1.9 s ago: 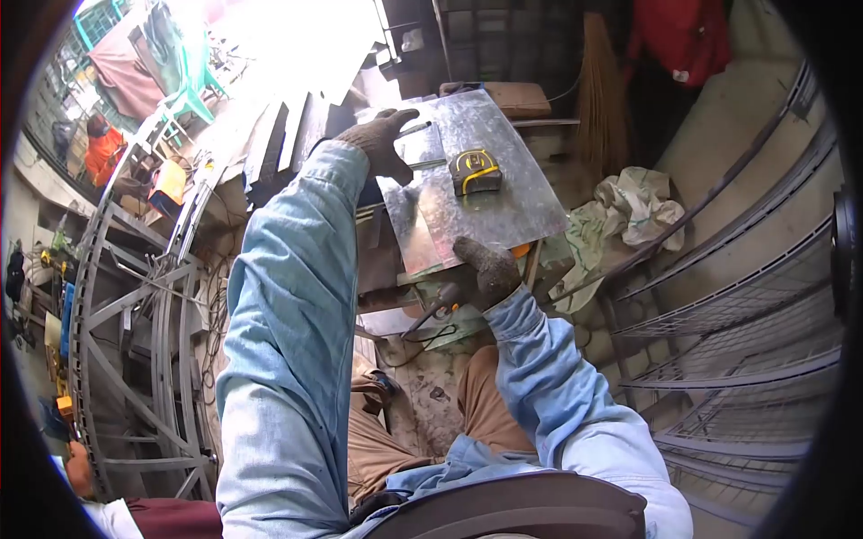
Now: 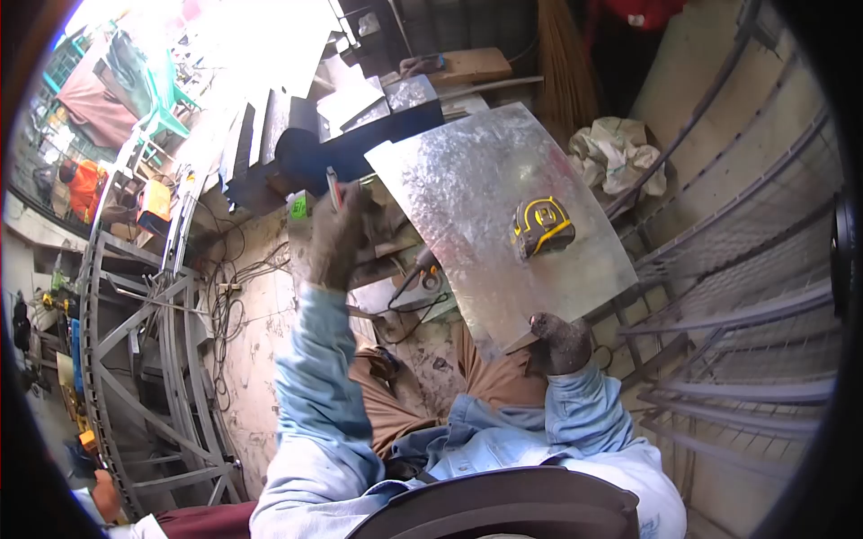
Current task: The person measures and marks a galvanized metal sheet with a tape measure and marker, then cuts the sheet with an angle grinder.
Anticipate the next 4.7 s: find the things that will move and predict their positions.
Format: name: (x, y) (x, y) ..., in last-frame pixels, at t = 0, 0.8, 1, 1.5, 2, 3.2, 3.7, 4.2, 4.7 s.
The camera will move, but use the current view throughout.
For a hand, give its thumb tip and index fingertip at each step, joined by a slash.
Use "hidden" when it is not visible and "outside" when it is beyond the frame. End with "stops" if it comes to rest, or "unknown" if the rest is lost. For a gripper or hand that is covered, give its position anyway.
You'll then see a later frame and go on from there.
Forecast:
galvanized metal sheet: (499, 222) (513, 318) (554, 301) (587, 293) (570, 288) (437, 351) (384, 393) (403, 407) (407, 412)
yellow and black tape measure: (542, 226) (545, 306) (593, 268) (626, 243) (607, 245) (463, 354) (410, 404) (421, 402) (416, 415)
red marker pen: (334, 190) (269, 397) (322, 401) (409, 368) (453, 356) (359, 423) (341, 475) (322, 505) (296, 412)
narrow metal strip: (361, 181) (308, 377) (345, 378) (431, 345) (472, 343) hidden hidden hidden hidden
left hand: (362, 183)/(372, 191) (295, 375)/(295, 370) (342, 375)/(342, 374) (410, 360)/(409, 354) (447, 356)/(448, 348) (391, 407)/(395, 385) (382, 449)/(375, 424) (334, 480)/(342, 475) (314, 403)/(318, 399)
right hand: (532, 331)/(527, 322) (530, 394)/(530, 376) (583, 372)/(567, 341) (624, 345)/(605, 337) (610, 344)/(598, 339) (468, 425)/(460, 415) (469, 436)/(451, 423) (499, 400)/(476, 372) (462, 383)/(443, 366)

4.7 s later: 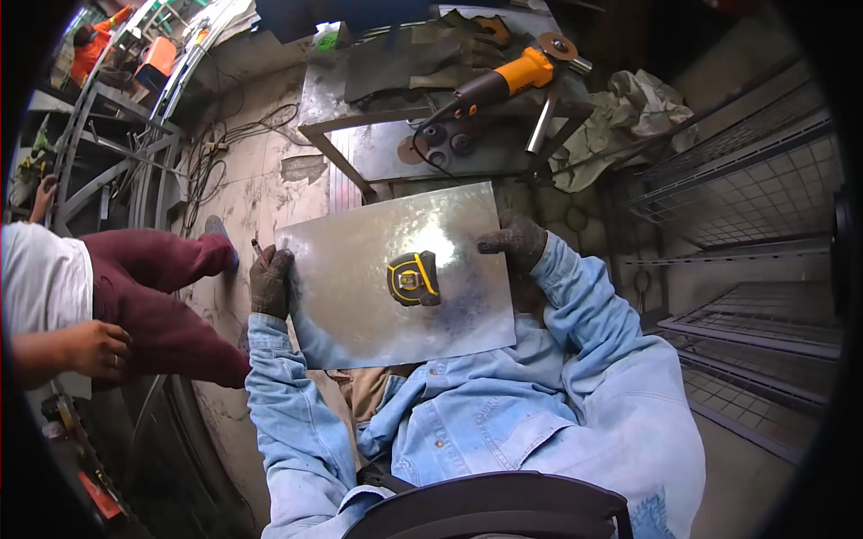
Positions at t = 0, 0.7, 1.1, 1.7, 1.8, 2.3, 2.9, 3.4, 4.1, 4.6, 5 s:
galvanized metal sheet: (398, 279) (338, 303) (343, 311) (360, 299) (368, 295) (382, 298) (399, 272) (416, 279) (419, 289) (315, 277) (332, 283)
yellow and black tape measure: (413, 279) (366, 306) (353, 307) (380, 280) (389, 281) (420, 287) (427, 257) (439, 261) (416, 264) (311, 224) (397, 248)
red marker pen: (259, 252) (231, 281) (247, 277) (256, 271) (259, 263) (288, 331) (282, 290) (285, 317) (351, 211) (243, 228) (264, 266)
left hand: (282, 253)/(289, 252) (230, 278)/(257, 259) (268, 281)/(261, 259) (281, 277)/(275, 259) (285, 269)/(279, 251) (304, 330)/(312, 332) (305, 294)/(307, 296) (304, 319)/(304, 323) (357, 220)/(351, 222) (265, 238)/(265, 243) (283, 263)/(289, 271)
right hand: (479, 248)/(458, 226) (473, 229)/(474, 176) (453, 212)/(449, 157) (454, 206)/(445, 156) (471, 210)/(464, 161) (500, 237)/(506, 187) (506, 228)/(519, 181) (510, 216)/(500, 176) (519, 297)/(521, 286) (434, 233)/(420, 211) (422, 227)/(437, 185)

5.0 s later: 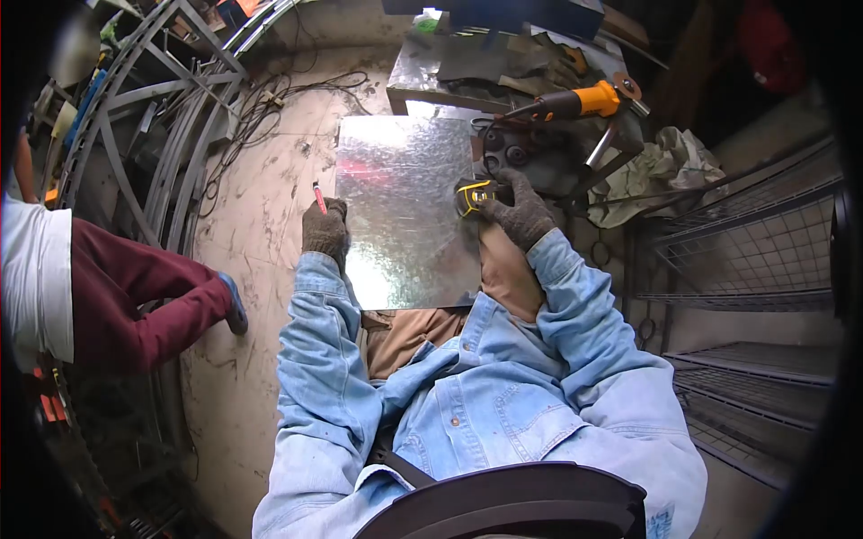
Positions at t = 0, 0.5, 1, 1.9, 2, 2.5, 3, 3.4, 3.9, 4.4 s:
galvanized metal sheet: (409, 213) (411, 204) (412, 184) (469, 223) (471, 235) (496, 223) (436, 212) (436, 212) (452, 230) (473, 233)
yellow and black tape measure: (479, 197) (455, 198) (463, 179) (459, 283) (449, 300) (463, 282) (459, 278) (459, 278) (459, 278) (463, 284)
red marker pen: (320, 198) (322, 206) (321, 194) (404, 147) (423, 162) (458, 166) (326, 174) (326, 258) (342, 239) (362, 223)
left hand: (340, 201)/(342, 211) (344, 206)/(345, 217) (344, 194)/(347, 204) (415, 158)/(407, 161) (429, 171)/(422, 173) (461, 171)/(455, 168) (348, 176)/(348, 167) (345, 252)/(346, 244) (359, 240)/(357, 236) (377, 242)/(373, 218)
right hand: (487, 199)/(507, 168) (461, 186)/(483, 161) (474, 170)/(492, 137) (493, 327)/(499, 271) (514, 335)/(505, 294) (675, 532)/outside (478, 287)/(448, 241) (491, 413)/(392, 398) (507, 257)/(495, 206) (469, 313)/(456, 259)

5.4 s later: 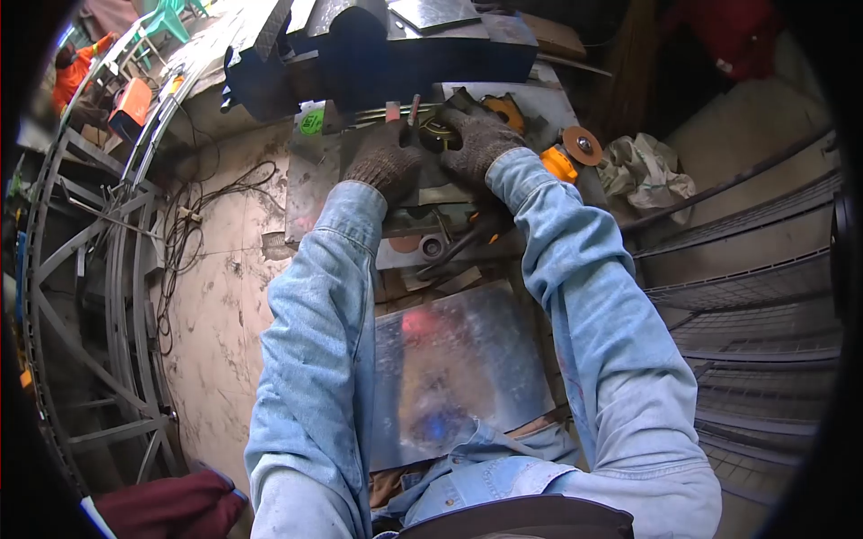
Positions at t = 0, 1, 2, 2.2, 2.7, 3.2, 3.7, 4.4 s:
galvanized metal sheet: (452, 371) (425, 396) (312, 45) (315, 47) (316, 36) (315, 18) stops
orange angle grinder: (556, 164) (556, 164) (556, 164) (556, 164) (556, 164) (547, 177) (543, 179) (740, 137)
left hand: (419, 151)/(404, 130) (369, 361)/(344, 355) (230, 47)/(228, 56) (234, 51)/(230, 60) (235, 67)/(232, 69) (185, 71)/(195, 35) (281, 227)/(313, 150) unknown
right hand: (451, 157)/(449, 117) (529, 410)/(538, 373) outside outside unknown

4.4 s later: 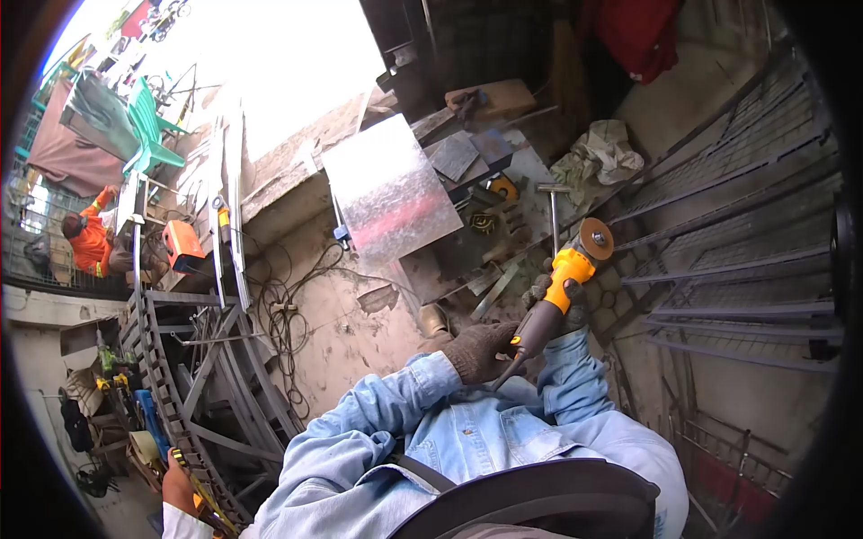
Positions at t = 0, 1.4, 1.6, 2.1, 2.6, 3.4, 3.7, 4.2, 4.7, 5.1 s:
orange angle grinder: (566, 279) (470, 143) (455, 129) (448, 129) (450, 136) (459, 154) (466, 165) (471, 176) (482, 198) (493, 220)
left hand: (520, 371)/(526, 331) (398, 201)/(388, 158) (399, 201)/(389, 157) unknown
right hand: (571, 283)/(557, 264) (458, 166)/(485, 130) (446, 150)/(469, 124) (441, 151)/(465, 126) (443, 157)/(464, 128) (453, 178)/(476, 149) (458, 187)/(485, 156) (464, 201)/(488, 168) (473, 224)/(497, 194) (484, 247)/(511, 219)

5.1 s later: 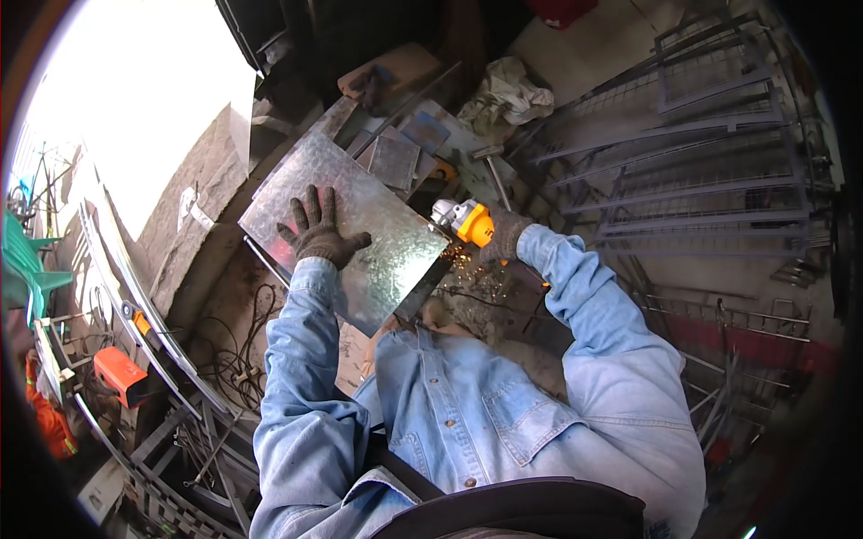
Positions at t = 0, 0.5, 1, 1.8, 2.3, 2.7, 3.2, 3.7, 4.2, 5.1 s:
galvanized metal sheet: (344, 230) (346, 229) (350, 235) (294, 229) (323, 249) (318, 247) (309, 255) (310, 254) (315, 252) (328, 248)
orange angle grinder: (475, 225) (504, 256) (536, 300) (556, 278) (518, 216) (276, 196) (268, 199) (261, 201) (282, 191) (392, 145)
left hand: (369, 240)/(329, 189) (370, 238)/(329, 189) (399, 277)/(398, 244) (221, 311)/(203, 291) (280, 284)/(274, 274) (283, 275)/(276, 260) (278, 275)/(272, 258) (277, 275)/(274, 260) (283, 275)/(280, 263) (293, 284)/(284, 272)
right hand: (481, 259)/(489, 216) (511, 287)/(509, 241) (511, 309)/(511, 277) (557, 290)/(531, 267) (508, 249)/(503, 204) (306, 232)/(295, 165) (295, 224)/(279, 172) (290, 219)/(272, 178) (312, 213)/(294, 165) (409, 172)/(405, 120)

